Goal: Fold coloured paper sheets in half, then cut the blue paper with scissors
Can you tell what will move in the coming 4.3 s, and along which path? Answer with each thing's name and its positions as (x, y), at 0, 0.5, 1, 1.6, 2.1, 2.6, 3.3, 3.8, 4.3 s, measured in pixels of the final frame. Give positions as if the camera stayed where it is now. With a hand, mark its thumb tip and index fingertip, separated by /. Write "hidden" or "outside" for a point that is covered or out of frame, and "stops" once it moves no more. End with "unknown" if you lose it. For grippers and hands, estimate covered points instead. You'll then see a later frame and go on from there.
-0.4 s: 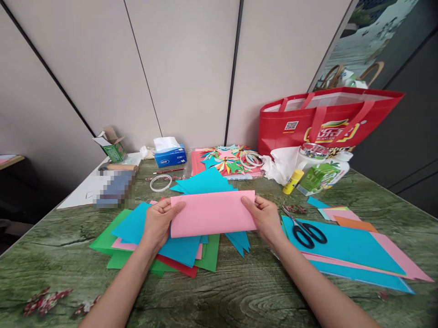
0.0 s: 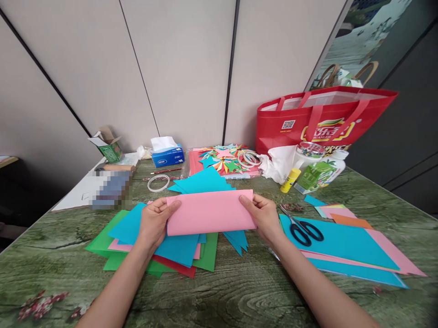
pink paper sheet: (211, 212) (211, 212) (211, 212) (207, 237) (209, 244) stops
left hand: (182, 203)/(180, 200) (183, 203)/(180, 200) (182, 204)/(179, 201) (179, 224)/(177, 217) (180, 235)/(187, 238) (201, 237)/(200, 243) (210, 273)/(206, 247) (209, 271)/(206, 246) (216, 274)/(209, 244)
right hand: (241, 198)/(238, 200) (241, 198)/(239, 202) (241, 198)/(241, 204) (233, 220)/(242, 229) (236, 227)/(237, 217) (225, 230)/(220, 227) (213, 264)/(215, 267) (232, 272)/(229, 265) (263, 276)/(251, 263)

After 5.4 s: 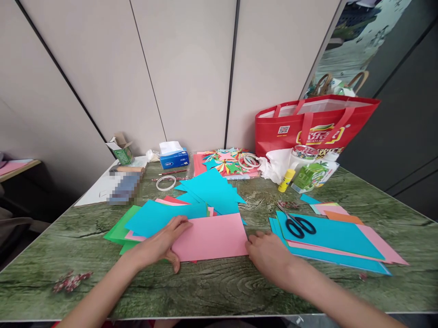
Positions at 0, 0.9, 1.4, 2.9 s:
left hand: (183, 258)/(194, 227) (185, 251)/(201, 239) (177, 280)/(200, 239) (181, 249)/(196, 239)
right hand: (259, 260)/(251, 256) (211, 272)/(193, 254) (215, 265)/(204, 248) (214, 261)/(209, 254)

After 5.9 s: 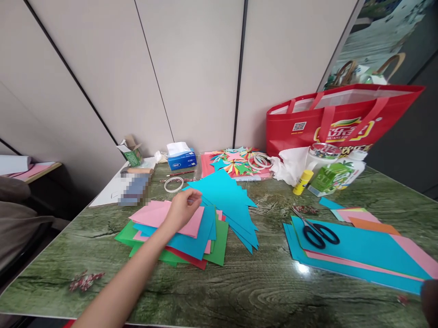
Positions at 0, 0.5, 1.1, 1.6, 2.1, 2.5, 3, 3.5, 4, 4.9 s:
blue paper sheet with diagonal crease: (219, 189) (219, 189) (220, 186) (224, 186) (224, 192) (229, 193) (228, 201) (223, 213) (230, 209) (230, 210)
left hand: (200, 200)/(202, 198) (195, 194)/(199, 178) (193, 194)/(198, 184) (195, 189)/(194, 183) (201, 205)/(198, 201) (203, 204)/(199, 195) (202, 204)/(192, 174) (203, 219)/(218, 205) (201, 205)/(209, 201) (207, 210)/(215, 199)

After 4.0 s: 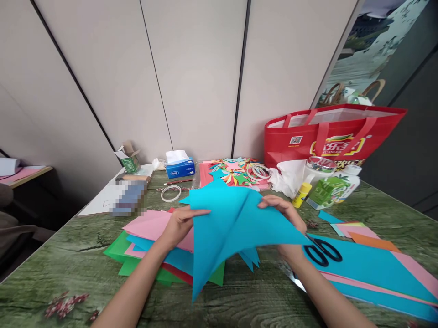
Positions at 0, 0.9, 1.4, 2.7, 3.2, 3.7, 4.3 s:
blue paper sheet with diagonal crease: (233, 223) (232, 225) (224, 200) (230, 210) (224, 218) (223, 220) (222, 221)
left hand: (200, 218)/(209, 213) (207, 223)/(215, 211) (197, 214)/(197, 217) (204, 212)/(196, 217) (199, 205)/(200, 200) (196, 203)/(197, 201) (195, 202)/(195, 207)
right hand: (269, 213)/(267, 204) (261, 212)/(254, 206) (251, 215)/(253, 220) (255, 208)/(258, 205) (248, 215)/(251, 202) (247, 215)/(248, 204) (246, 217)/(248, 202)

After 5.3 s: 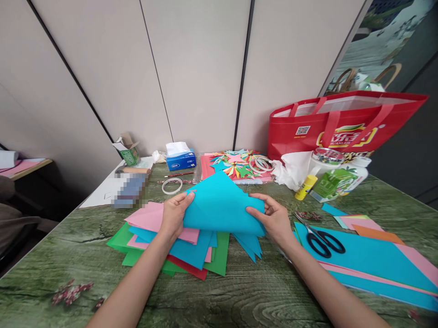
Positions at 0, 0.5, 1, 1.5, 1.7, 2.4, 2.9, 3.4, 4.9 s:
blue paper sheet with diagonal crease: (223, 212) (223, 212) (223, 212) (223, 212) (223, 212) (224, 213) (224, 214) (223, 215) (224, 252)
left hand: (196, 195)/(196, 194) (196, 195)/(194, 189) (195, 195)/(193, 190) (195, 195)/(194, 190) (195, 195)/(194, 190) (196, 196)/(194, 194) (197, 196)/(193, 197) (194, 194)/(192, 193) (197, 238)/(201, 242)
right hand: (249, 209)/(251, 196) (249, 210)/(250, 196) (254, 204)/(253, 195) (257, 202)/(256, 196) (257, 202)/(256, 196) (257, 202)/(256, 197) (257, 202)/(256, 197) (257, 201)/(256, 197) (250, 227)/(246, 221)

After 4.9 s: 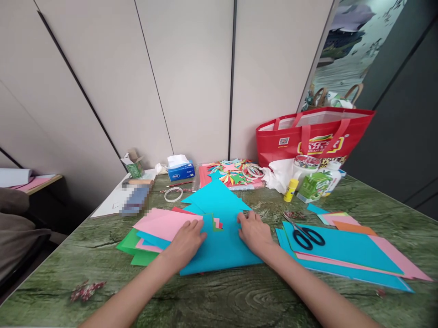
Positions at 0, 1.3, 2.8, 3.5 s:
left hand: (196, 238)/(201, 242) (218, 257)/(215, 242) (217, 280)/(216, 238) (209, 293)/(212, 250)
right hand: (243, 227)/(240, 223) (224, 245)/(224, 245) (251, 268)/(253, 273) (262, 267)/(262, 271)

